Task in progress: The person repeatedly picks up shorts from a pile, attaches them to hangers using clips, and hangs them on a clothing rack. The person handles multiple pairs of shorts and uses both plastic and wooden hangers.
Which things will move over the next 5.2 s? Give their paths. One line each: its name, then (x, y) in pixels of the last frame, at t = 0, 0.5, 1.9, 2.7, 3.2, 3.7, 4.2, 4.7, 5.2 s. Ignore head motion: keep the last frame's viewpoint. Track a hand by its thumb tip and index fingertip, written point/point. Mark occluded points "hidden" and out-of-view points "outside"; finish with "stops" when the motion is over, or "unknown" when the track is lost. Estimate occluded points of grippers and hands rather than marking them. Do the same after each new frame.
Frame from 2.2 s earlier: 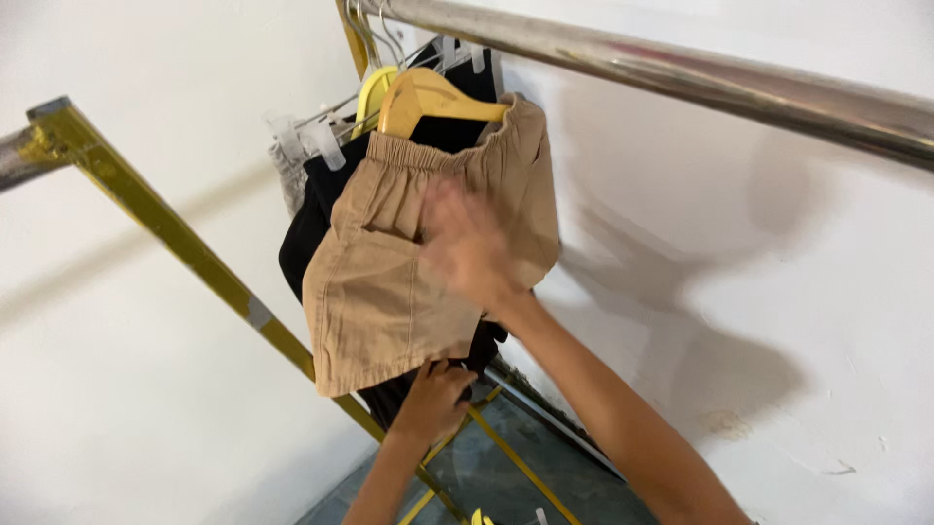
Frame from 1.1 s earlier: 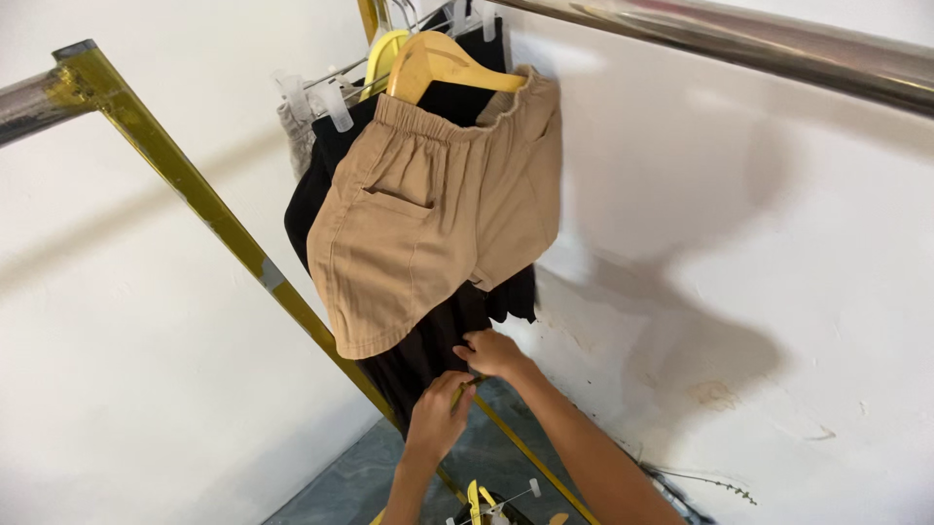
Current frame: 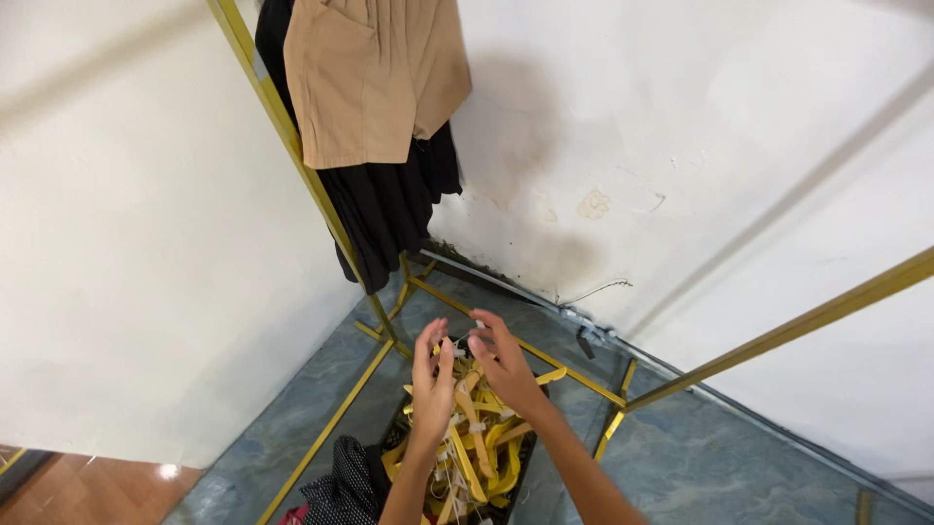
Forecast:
caramel brown elastic-waist shorts: hidden outside outside outside outside outside outside outside (426, 489)
left hand: (445, 341)/(441, 317) (467, 466)/(461, 436) outside outside outside outside outside outside (420, 500)/(423, 486)
right hand: (472, 340)/(472, 313) (491, 454)/(488, 422) outside outside outside outside outside outside/(542, 509) (533, 482)/(519, 469)

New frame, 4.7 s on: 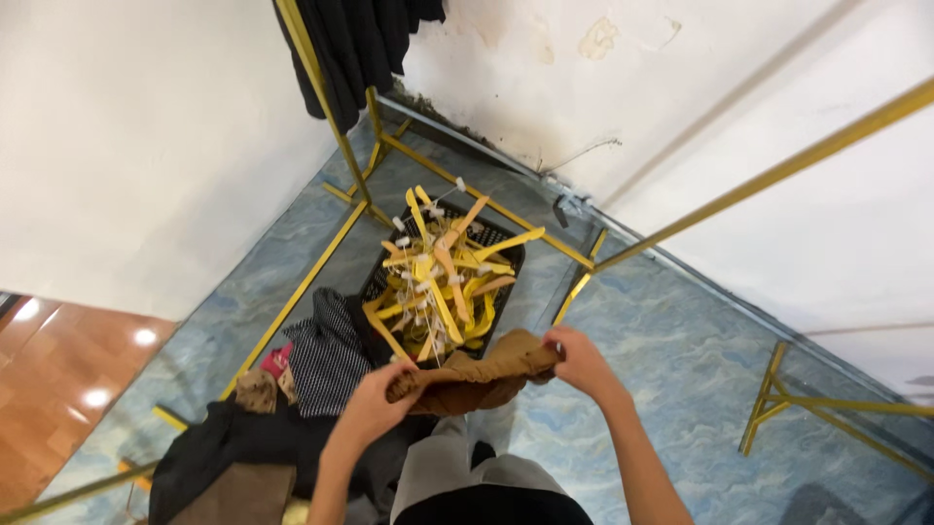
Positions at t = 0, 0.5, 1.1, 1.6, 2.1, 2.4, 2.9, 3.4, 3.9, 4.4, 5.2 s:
caramel brown elastic-waist shorts: (474, 379) (450, 335) (457, 318) (440, 298) (416, 273) (414, 266) (417, 271) (414, 275) (426, 314) (375, 302) (467, 231)
wire hanger with white plastic clips: hidden hidden hidden hidden hidden hidden (456, 304) (438, 284) (406, 293) (408, 269) (474, 210)
left hand: (418, 393)/(416, 370) (432, 335)/(432, 326) (475, 343)/(474, 346) (426, 308)/(426, 300) (418, 300)/(416, 295) (435, 290)/(433, 286) (437, 296)/(435, 293) (441, 299)/(434, 297) (404, 299)/(408, 296) (445, 298)/(448, 301) (484, 213)/(502, 160)
right hand: (560, 361)/(548, 346) (531, 338)/(518, 328) (520, 324)/(502, 318) (462, 342)/(446, 332) (459, 289)/(465, 281) (468, 307)/(473, 294) (464, 301)/(464, 297) (457, 280)/(461, 280) (484, 289)/(490, 305) (428, 259)/(437, 225) (492, 236)/(504, 232)

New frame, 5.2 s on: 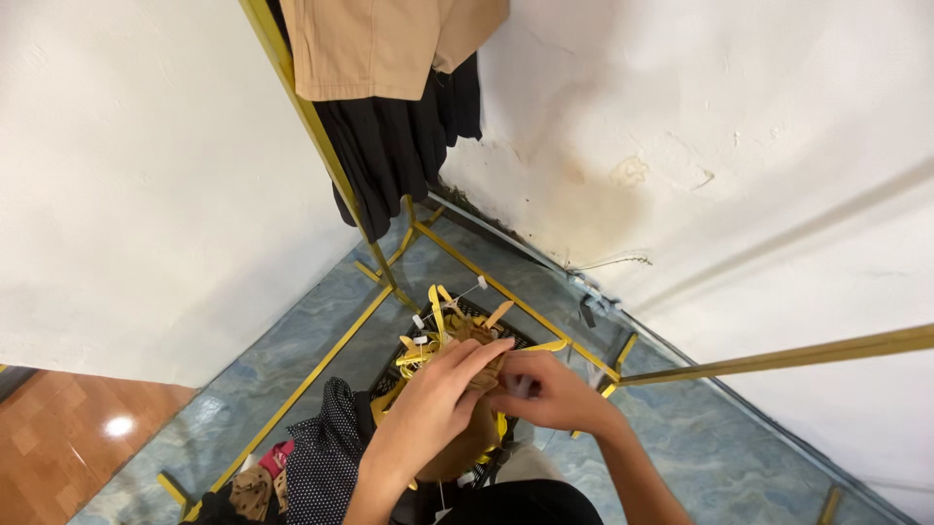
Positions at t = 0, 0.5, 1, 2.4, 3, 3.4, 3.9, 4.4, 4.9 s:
caramel brown elastic-waist shorts: (460, 416) (492, 334) (503, 371) (504, 381) (404, 376) (388, 402) (451, 412) (471, 396) (470, 357)
wire hanger with white plastic clips: (476, 368) (528, 333) (584, 297) (564, 299) (474, 333) (388, 334) (427, 387) (400, 368) (405, 366)
left hand: (481, 395)/(505, 339) (488, 335)/(490, 308) (508, 341)/(511, 315) (504, 335)/(492, 303) (372, 342)/(358, 322) (260, 367)/(249, 353) (429, 394)/(435, 365) (458, 344)/(460, 315) (481, 326)/(472, 304)
right hand: (491, 406)/(506, 396) (536, 325)/(537, 308) (551, 311)/(541, 270) (513, 322)/(502, 295) (439, 377)/(433, 340) (493, 333)/(480, 331) (436, 403)/(435, 387) (500, 359)/(493, 350) (509, 328)/(499, 313)

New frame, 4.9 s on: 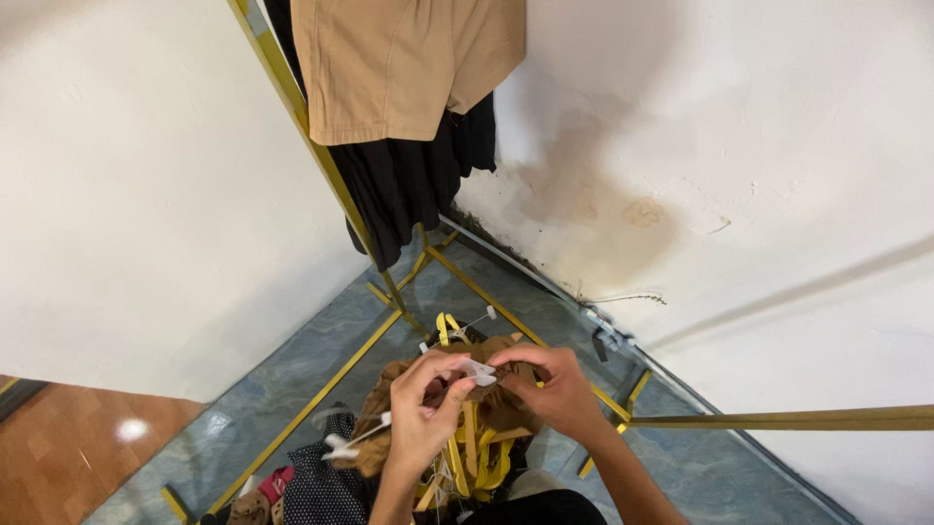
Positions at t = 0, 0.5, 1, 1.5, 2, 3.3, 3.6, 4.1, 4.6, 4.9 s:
caramel brown elastic-waist shorts: (460, 408) (456, 428) (443, 426) (440, 454) (447, 440) (477, 324) (496, 280) (493, 98) outside (444, 11)
wire hanger with white plastic clips: (394, 416) (372, 415) (354, 421) (346, 429) (352, 449) (444, 284) (500, 212) outside outside outside
left hand: (473, 377)/(465, 353) (464, 378)/(456, 357) (452, 385)/(447, 370) (450, 387)/(444, 371) (439, 391)/(436, 378) (445, 350)/(447, 342) (432, 290)/(437, 281) (390, 90)/(391, 89) outside outside
right hand: (501, 379)/(492, 362) (488, 375)/(485, 359) (480, 393)/(473, 379) (475, 393)/(470, 375) (472, 394)/(472, 384) (440, 403)/(453, 376) (517, 275)/(541, 240) (474, 145)/(516, 84) (452, 164)/(456, 134) (443, 186)/(443, 171)

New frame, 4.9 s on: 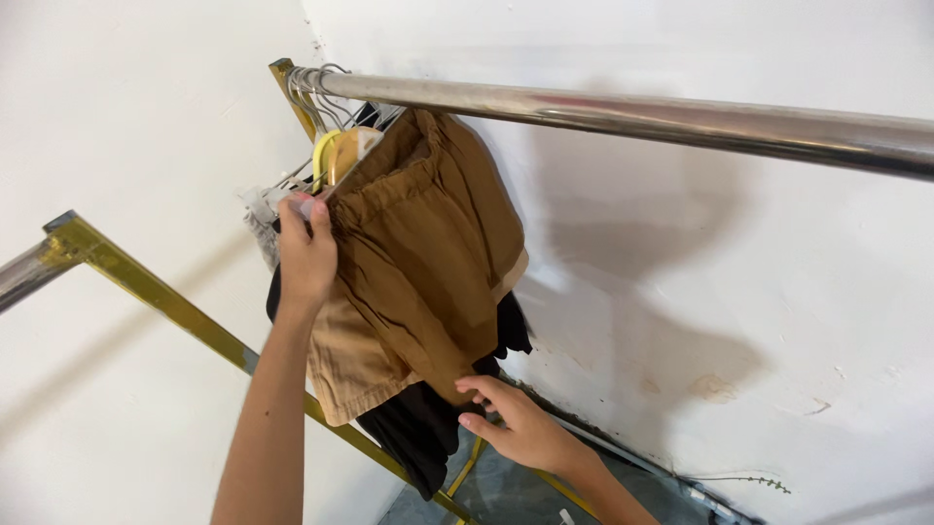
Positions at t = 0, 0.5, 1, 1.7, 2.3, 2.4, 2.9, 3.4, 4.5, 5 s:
caramel brown elastic-waist shorts: (423, 248) (416, 270) (421, 255) stops
wire hanger with white plastic clips: (363, 147) (378, 159) (389, 144) (389, 144) (389, 144) (389, 144) (389, 144) (389, 144) (389, 144) hidden
left hand: (318, 201)/(313, 201) (321, 219)/(316, 212) (321, 247)/(277, 241) (442, 391)/(444, 358) (433, 291)/(415, 251) (450, 357)/(442, 325) (394, 316)/(399, 283) (361, 356)/(364, 321) (448, 405)/(443, 370) outside
right hand: (461, 421)/(459, 390) (461, 446)/(457, 431) (485, 464)/(483, 457) (420, 336)/(408, 332) (456, 274)/(463, 260) (440, 248)/(461, 217) (433, 347)/(425, 341) (459, 202)/(472, 171) (460, 397)/(456, 365) outside

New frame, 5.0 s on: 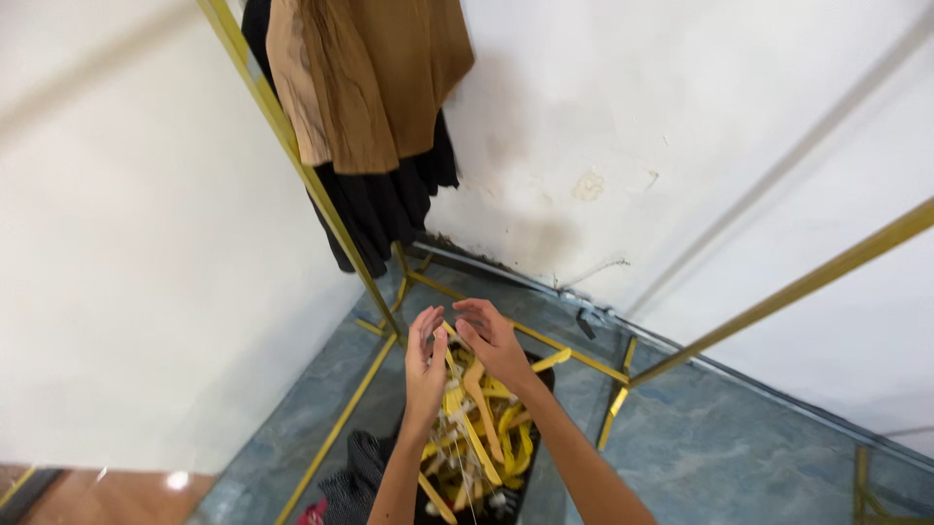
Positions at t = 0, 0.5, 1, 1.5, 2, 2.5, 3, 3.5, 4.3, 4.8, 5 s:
dark brown shorts with black lining: hidden outside outside outside outside outside outside outside outside (518, 518) (498, 482)
left hand: (440, 331)/(434, 307) (493, 464)/(481, 436) outside outside outside outside outside outside outside outside/(441, 511) (445, 500)/(442, 487)
right hand: (460, 322)/(459, 304) (504, 458)/(498, 435) outside outside outside outside outside outside outside (622, 518)/(597, 485) (594, 513)/(582, 497)

